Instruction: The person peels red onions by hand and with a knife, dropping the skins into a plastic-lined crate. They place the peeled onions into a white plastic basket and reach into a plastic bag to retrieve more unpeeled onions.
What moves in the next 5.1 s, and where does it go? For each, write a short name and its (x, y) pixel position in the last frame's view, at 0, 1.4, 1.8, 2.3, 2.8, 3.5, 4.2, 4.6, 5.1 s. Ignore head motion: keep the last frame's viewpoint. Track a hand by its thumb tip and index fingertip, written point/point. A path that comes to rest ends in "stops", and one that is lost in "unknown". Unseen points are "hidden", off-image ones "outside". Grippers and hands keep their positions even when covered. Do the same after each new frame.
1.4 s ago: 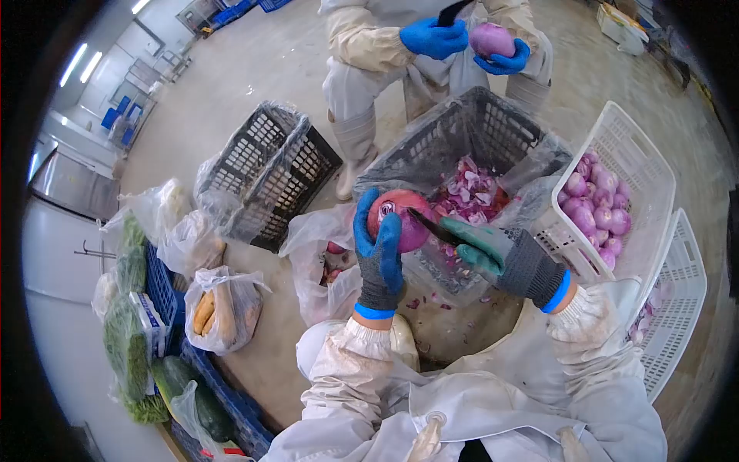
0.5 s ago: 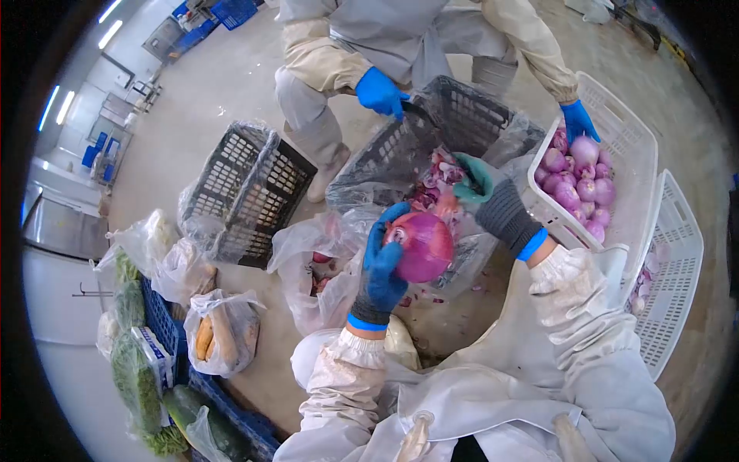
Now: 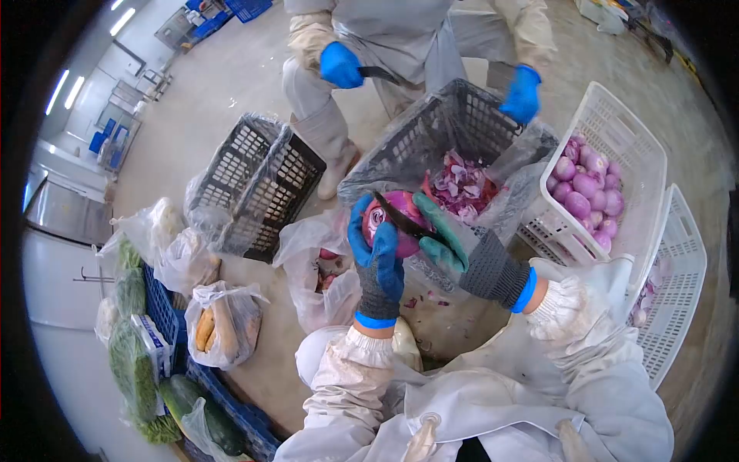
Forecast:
large red onion: (396, 224) (411, 229) (380, 220) (381, 219) (380, 220) (388, 222) (408, 233) (398, 228) (418, 249)
curved knife with wooden handle: (420, 231) (446, 215) (422, 238) (425, 241) (427, 244) (434, 235) (494, 176) (469, 189) (448, 223)
left hand: (382, 226)/(367, 199) (381, 223)/(397, 205) (366, 218)/(353, 195) (378, 220)/(349, 199) (375, 220)/(348, 199) (383, 222)/(358, 201) (372, 228)/(391, 205) (354, 224)/(386, 203) (377, 232)/(409, 210)
right hand: (428, 246)/(425, 200) (435, 242)/(438, 196) (438, 264)/(429, 226) (439, 263)/(431, 226) (440, 263)/(433, 228) (440, 253)/(435, 221) (473, 190)/(472, 158) (465, 204)/(463, 169) (451, 242)/(431, 191)

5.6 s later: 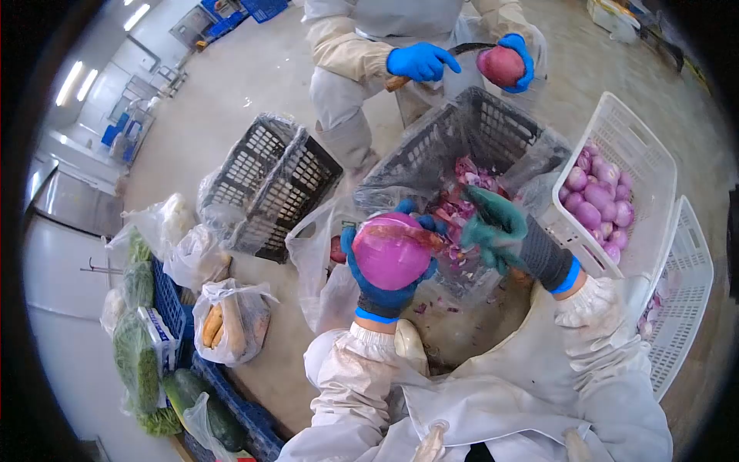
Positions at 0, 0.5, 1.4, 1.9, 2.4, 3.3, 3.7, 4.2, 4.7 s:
large red onion: (391, 251) (416, 249) (446, 258) (377, 276) (371, 308) (376, 301) (368, 291) (371, 294) (399, 331)
curved knife with wooden handle: (487, 217) (504, 208) (488, 255) (457, 321) (426, 311) (415, 292) (433, 293) (442, 267) (405, 213)
left hand: (341, 231)/(407, 202) (371, 221)/(433, 210) (413, 250)/(431, 222) (325, 280)/(378, 246) (328, 315)/(364, 259) (350, 318)/(363, 257) (338, 307)/(357, 257) (330, 309)/(352, 259) (338, 301)/(422, 286)
right hand: (474, 233)/(465, 198) (495, 222)/(489, 187) (466, 274)/(464, 241) (445, 341)/(441, 286) (390, 333)/(409, 279) (404, 323)/(404, 265) (404, 310)/(404, 270) (413, 280)/(417, 271) (412, 228)/(415, 216)

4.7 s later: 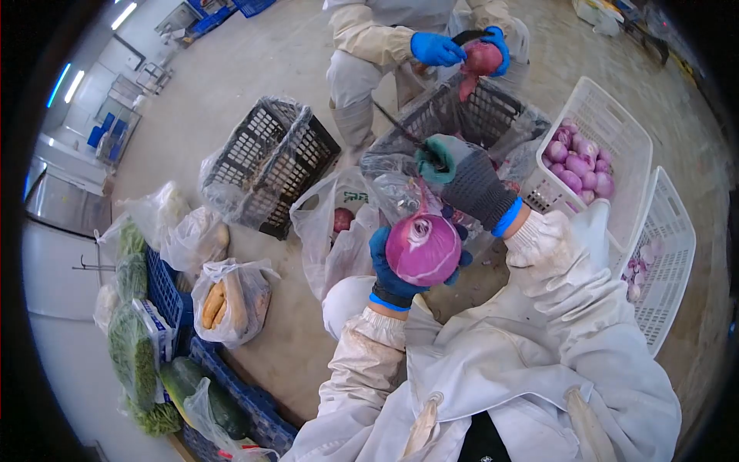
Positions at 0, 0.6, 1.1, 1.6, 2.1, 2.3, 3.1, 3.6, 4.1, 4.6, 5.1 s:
large red onion: (423, 249) (440, 231) (401, 212) (391, 206) (417, 220) (399, 210) (395, 211) (405, 211) (388, 208) (384, 206) (361, 205)
curved knife with wooden handle: (425, 149) (436, 190) (511, 189) (465, 193) (443, 200) (445, 209) (442, 196) (450, 205) (445, 203) (431, 194) (479, 198)
left hand: (369, 224)/(439, 210) (446, 247)/(416, 204) (382, 216)/(388, 192) (361, 212)/(383, 191) (397, 214)/(402, 191) (389, 212)/(376, 191) (404, 226)/(362, 190) (416, 227)/(373, 189) (370, 215)/(363, 194) (390, 214)/(347, 192) (330, 215)/(348, 192)
right hand: (430, 161)/(432, 152) (438, 213)/(442, 201) (490, 199)/(494, 203) (440, 206)/(446, 171) (441, 238)/(425, 183) (422, 227)/(425, 192) (427, 203)/(419, 200) (440, 214)/(425, 205) (430, 210)/(416, 198) (415, 196)/(405, 189) (462, 202)/(457, 180)

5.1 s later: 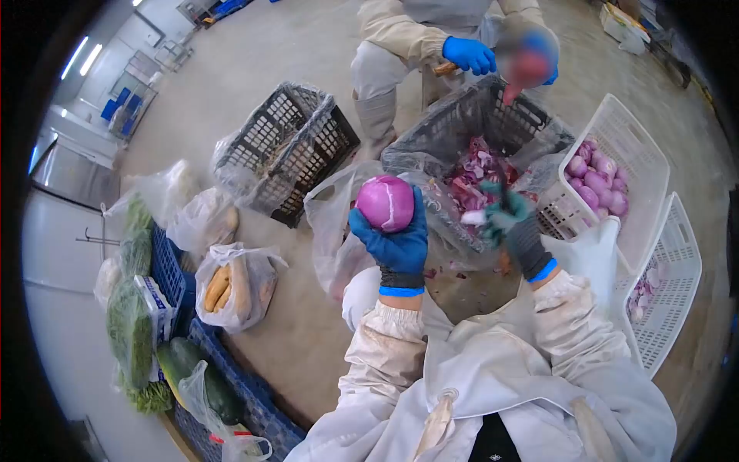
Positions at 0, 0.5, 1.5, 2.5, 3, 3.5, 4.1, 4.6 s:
large red onion: (386, 203) (426, 200) (444, 220) (475, 256) (473, 258) (467, 234) (459, 231) (443, 199)
curved knife with wooden handle: (505, 208) (459, 214) (513, 217) (509, 245) (503, 239) (521, 214) (499, 195) (526, 178)
left hand: (354, 211)/(372, 189) (392, 202)/(419, 181) (400, 220)/(433, 193) (487, 279)/(460, 206) (484, 275)/(459, 213) (452, 236)/(447, 197) (438, 224)/(448, 194) (406, 191)/(429, 161)
right hand: (488, 210)/(484, 187) (461, 227)/(465, 186) (501, 205)/(504, 186) (496, 270)/(484, 217) (490, 262)/(483, 227) (505, 222)/(502, 202) (492, 216)/(490, 196) (507, 182)/(509, 167)

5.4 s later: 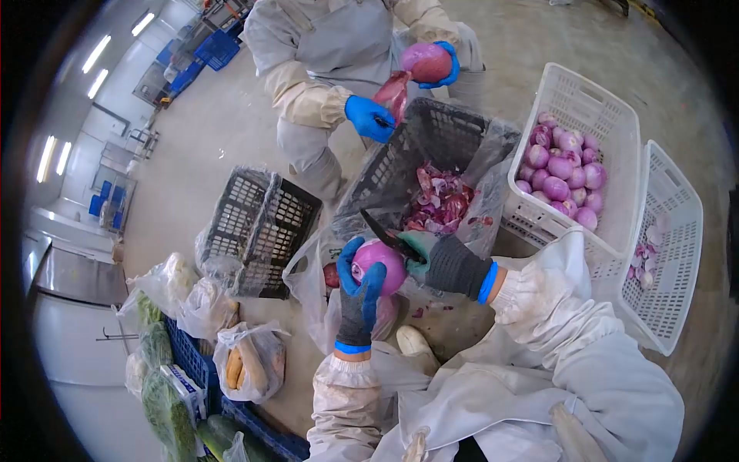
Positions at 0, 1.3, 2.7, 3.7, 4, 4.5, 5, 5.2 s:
large red onion: (379, 268) (391, 264) (383, 254) (377, 257) (345, 256) (371, 246) (375, 252) (371, 253)
curved knife with wooden handle: (404, 248) (407, 238) (405, 233) (432, 211) (438, 207) (406, 229) (417, 233) (417, 230)
left hand: (380, 269)/(363, 241) (366, 257)/(382, 240) (371, 252)/(365, 228) (342, 253)/(367, 228) (302, 257)/(343, 226) (339, 244)/(361, 226) (359, 256)/(355, 225) (345, 256)/(360, 226)
right hand: (406, 266)/(398, 239) (417, 256)/(398, 233) (397, 264)/(386, 226) (413, 225)/(405, 214) (425, 214)/(428, 187) (389, 253)/(388, 215) (401, 247)/(396, 225) (407, 246)/(396, 231)

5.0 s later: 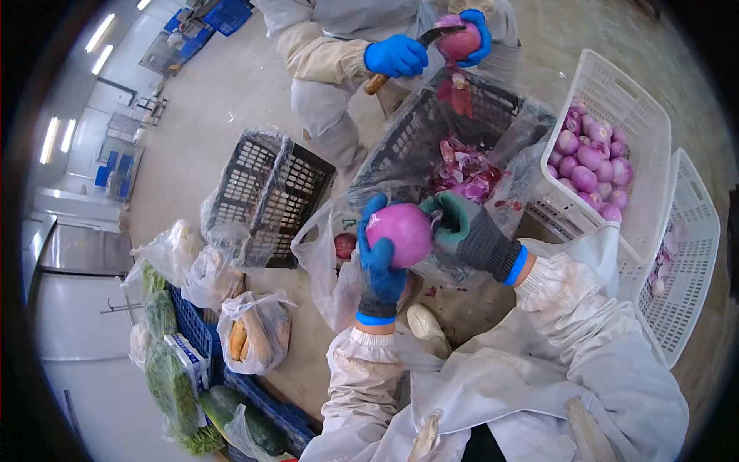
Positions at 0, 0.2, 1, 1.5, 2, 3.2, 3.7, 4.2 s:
large red onion: (400, 236) (396, 236) (570, 160) (580, 160) hidden hidden hidden hidden
curved knife with wooden handle: (447, 216) (449, 214) (656, 200) (637, 186) (523, 227) (479, 219) (460, 226) (400, 260)
red onion: hidden hidden hidden hidden hidden hidden (335, 268) (362, 237)
left hand: (383, 241)/(378, 202) (367, 239)/(383, 203) (575, 148)/(564, 136) (593, 167)/(583, 148) (391, 237)/(394, 217) (384, 258)/(375, 247) (322, 270)/(339, 256) (320, 236)/(354, 211)
right hand: (429, 230)/(424, 205) (436, 232)/(426, 213) (662, 177)/(652, 166) (640, 180)/(624, 169) (519, 218)/(498, 233) (474, 216)/(472, 223) (454, 239)/(449, 219) (394, 278)/(388, 255)

